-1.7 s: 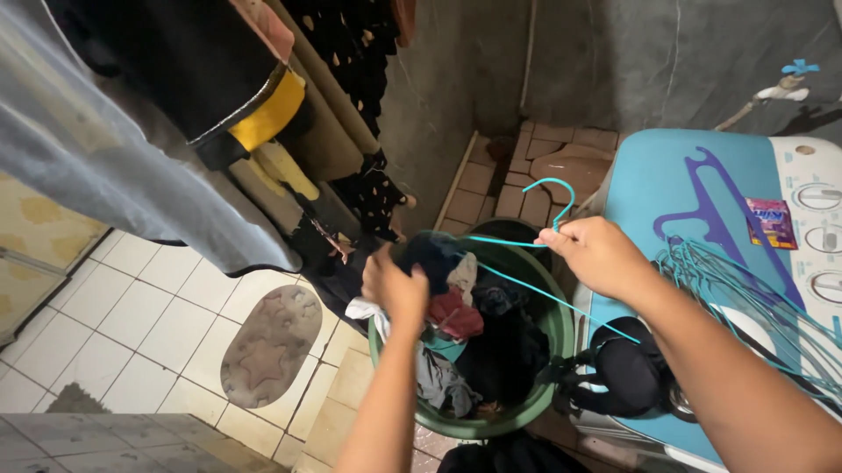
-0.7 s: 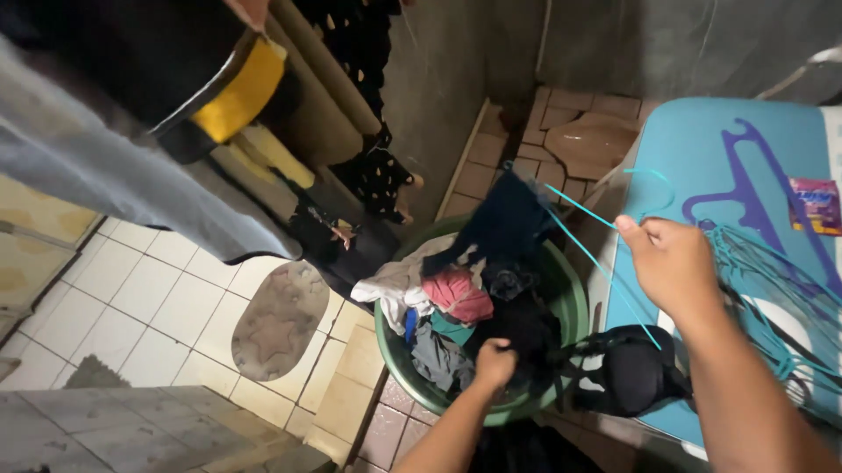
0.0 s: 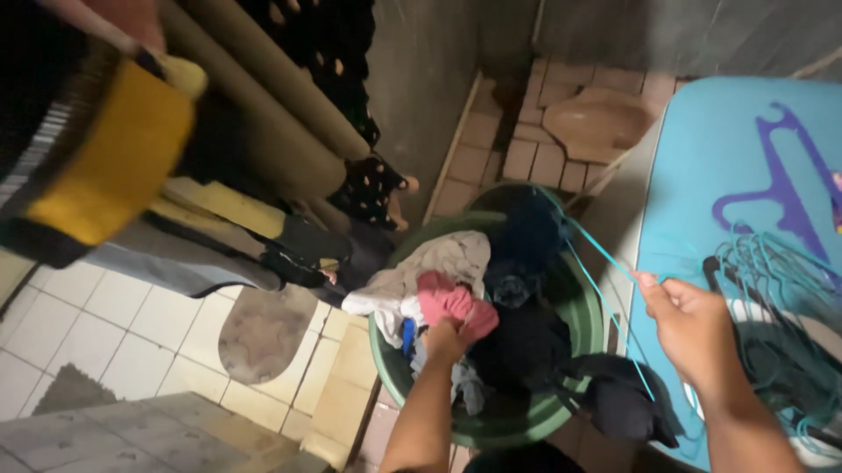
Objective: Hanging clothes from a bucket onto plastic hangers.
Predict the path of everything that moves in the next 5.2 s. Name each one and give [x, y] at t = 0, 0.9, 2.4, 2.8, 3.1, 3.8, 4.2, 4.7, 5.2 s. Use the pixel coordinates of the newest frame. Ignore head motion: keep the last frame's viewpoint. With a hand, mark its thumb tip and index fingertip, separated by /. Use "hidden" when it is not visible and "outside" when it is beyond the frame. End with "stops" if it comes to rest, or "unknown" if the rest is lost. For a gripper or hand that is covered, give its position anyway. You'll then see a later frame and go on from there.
teal wire hanger: [616, 273] [611, 282] [599, 270] [544, 329] [577, 339] [620, 270] [616, 283] [502, 250] [313, 356]
navy blue underwear: [529, 230] [479, 241] [410, 286] [407, 385] [421, 390] [469, 266] [464, 302] [380, 346] outside
pink underwear: [455, 305] [577, 396] [559, 437] [612, 309] [605, 374] [670, 409] [659, 435] [544, 375] outside
black bra: [621, 401] [627, 463] [697, 448] outside outside [730, 456] [746, 472] [673, 355] [517, 426]
left hand: [469, 330]/[461, 327] [516, 338]/[513, 290] [579, 384]/[554, 358] [652, 317]/[646, 245] [629, 221]/[617, 193] [609, 327]/[610, 310] [606, 276]/[606, 265] [469, 265]/[469, 271] [263, 385]/[259, 381]
right hand: [649, 279]/[643, 303] [613, 311]/[635, 289] [637, 245]/[620, 240] [600, 330]/[583, 320] [616, 342]/[611, 318] [644, 254]/[633, 265] [653, 274]/[627, 260] [681, 280]/[678, 286] [515, 322]/[511, 333]

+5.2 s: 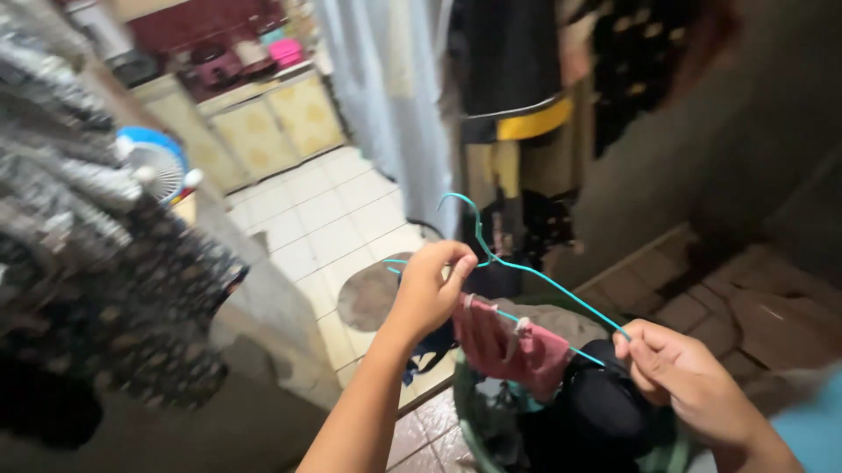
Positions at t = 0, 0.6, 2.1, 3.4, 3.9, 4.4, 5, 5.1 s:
teal wire hanger: [497, 271] [337, 135] outside hidden hidden hidden hidden hidden
navy blue underwear: [432, 344] [287, 229] outside hidden hidden hidden hidden hidden
pink underwear: [510, 347] [371, 257] outside hidden hidden hidden hidden hidden
black bra: [599, 401] [455, 312] [117, 141] hidden hidden hidden hidden hidden
black garment: [648, 458] [648, 458] [648, 458] [648, 458] [609, 377] [636, 355] [722, 298] [700, 335]
left hand: [472, 261]/[468, 259] [113, 160]/[83, 136] outside [528, 384]/[532, 370] [541, 437]/[530, 435] [544, 415]/[531, 418] [580, 332]/[601, 331] [600, 346]/[617, 338]
right hand: [635, 344]/[623, 356] [483, 186]/[466, 210] outside [628, 394]/[623, 373] [623, 427]/[624, 409] [599, 451]/[611, 429] [655, 427]/[645, 414] [700, 390]/[678, 368]

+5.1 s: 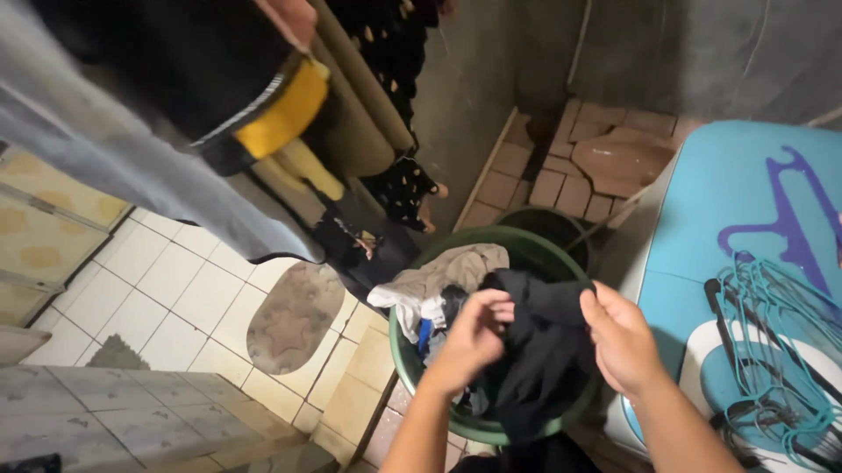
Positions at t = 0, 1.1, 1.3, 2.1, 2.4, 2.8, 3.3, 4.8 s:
black garment: [542, 344] [578, 320] [589, 333] [538, 396] [536, 387] [537, 356] [543, 362] [531, 351]
left hand: [486, 320]/[499, 295] [421, 313]/[429, 310] [434, 323]/[428, 332] [416, 335]/[472, 308] [481, 360]/[468, 318] [510, 387]/[504, 325] [524, 384]/[530, 319] [487, 327]/[473, 305]
right hand: [585, 299]/[562, 286] [693, 255]/[682, 234] [746, 247]/[692, 229] [611, 339]/[596, 301] [590, 373]/[554, 337] [572, 351]/[569, 333] [572, 344]/[569, 331] [549, 353]/[529, 323]

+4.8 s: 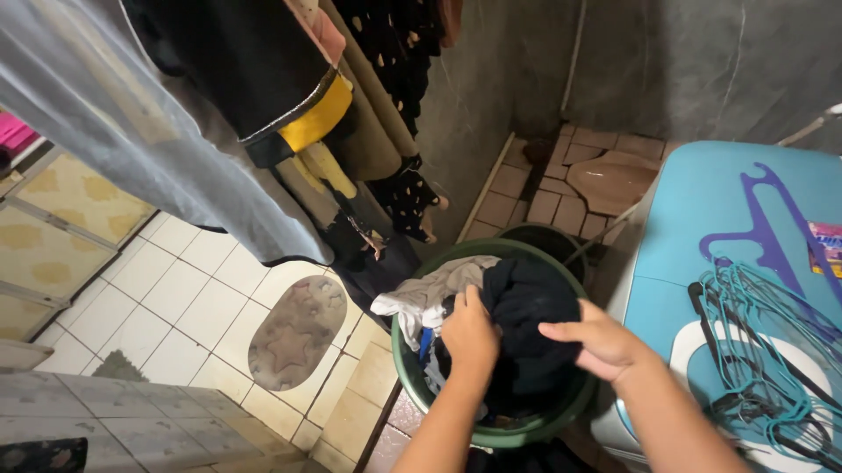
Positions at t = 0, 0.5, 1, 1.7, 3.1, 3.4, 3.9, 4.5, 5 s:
black garment: [531, 328] [534, 318] [533, 330] [532, 332] [534, 333] [534, 335] [543, 342] [529, 339] [547, 341]
left hand: [490, 317]/[477, 296] [511, 319]/[492, 296] [518, 323]/[511, 311] [515, 341]/[518, 323] [488, 296]/[477, 280] [517, 363]/[533, 323] [523, 291]/[499, 273] [531, 369]/[540, 327] [502, 312]/[490, 306]
right hand: [548, 334]/[530, 310] [570, 315]/[567, 286] [540, 325]/[554, 293] [540, 338]/[561, 289] [546, 356]/[529, 313] [559, 321]/[569, 291] [582, 378]/[546, 342] [560, 335]/[561, 304] [577, 355]/[558, 320]

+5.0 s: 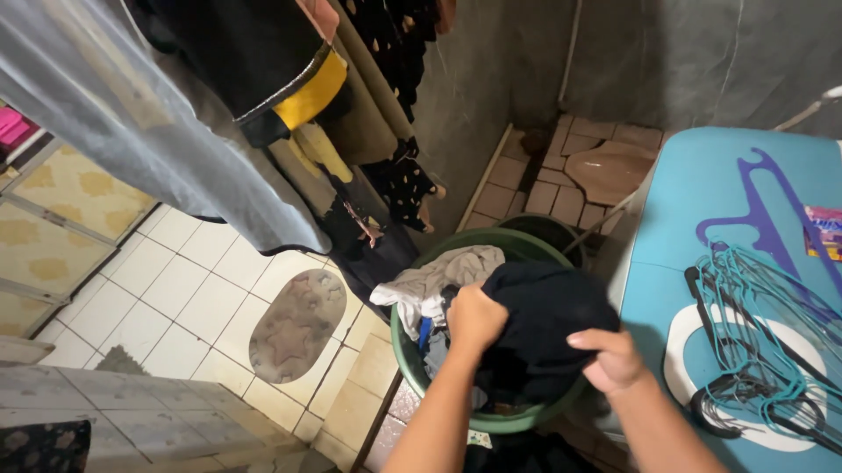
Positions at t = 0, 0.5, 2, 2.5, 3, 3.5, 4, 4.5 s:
black garment: [547, 326] [580, 334] [521, 320] [521, 328] [523, 332] [530, 332] [533, 328] [539, 336]
left hand: [503, 298]/[492, 293] [520, 314]/[507, 289] [485, 297]/[503, 276] [466, 303]/[463, 274] [500, 310]/[482, 282] [524, 330]/[516, 301] [543, 347]/[548, 304] [511, 323]/[509, 301]
right hand: [577, 339]/[559, 306] [626, 343]/[585, 301] [567, 328]/[580, 322] [538, 315]/[541, 308] [553, 330]/[540, 315] [560, 324]/[553, 305] [570, 309]/[557, 286] [550, 352]/[539, 304]

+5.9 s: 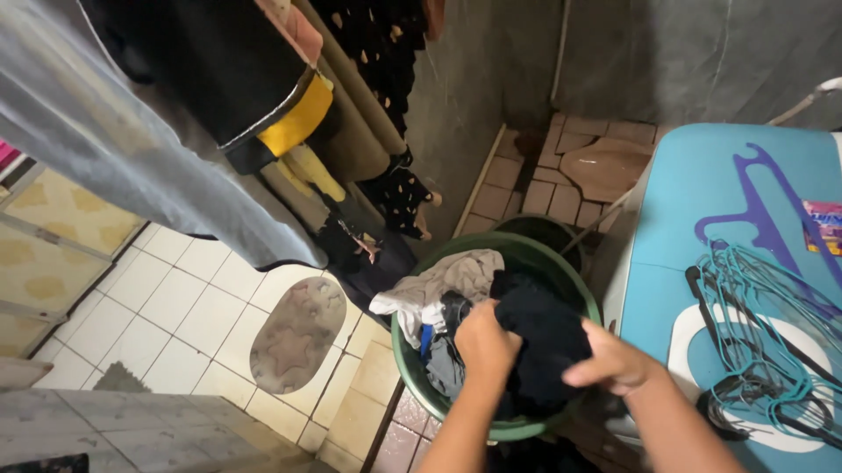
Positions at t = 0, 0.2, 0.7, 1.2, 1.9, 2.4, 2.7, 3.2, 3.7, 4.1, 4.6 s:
black garment: [542, 344] [537, 348] [519, 340] [537, 341] [532, 341] [527, 350] [530, 342] [523, 354] [523, 353] [519, 340] [529, 339]
left hand: [499, 328]/[497, 309] [534, 371]/[541, 331] [476, 316]/[468, 288] [512, 340]/[501, 316] [542, 376]/[546, 325] [489, 308]/[474, 306] [510, 363]/[523, 318] [484, 322]/[477, 299] [493, 378]/[517, 338] [491, 313]/[492, 298] [389, 326]/[386, 344]
right hand: [555, 369]/[534, 318] [558, 330]/[562, 296] [542, 378]/[528, 305] [553, 332]/[553, 305] [552, 312]/[551, 294] [546, 366]/[517, 323] [548, 314]/[548, 290] [556, 385]/[521, 337] [555, 330]/[560, 300] [572, 325]/[571, 317] [682, 246]/[705, 266]

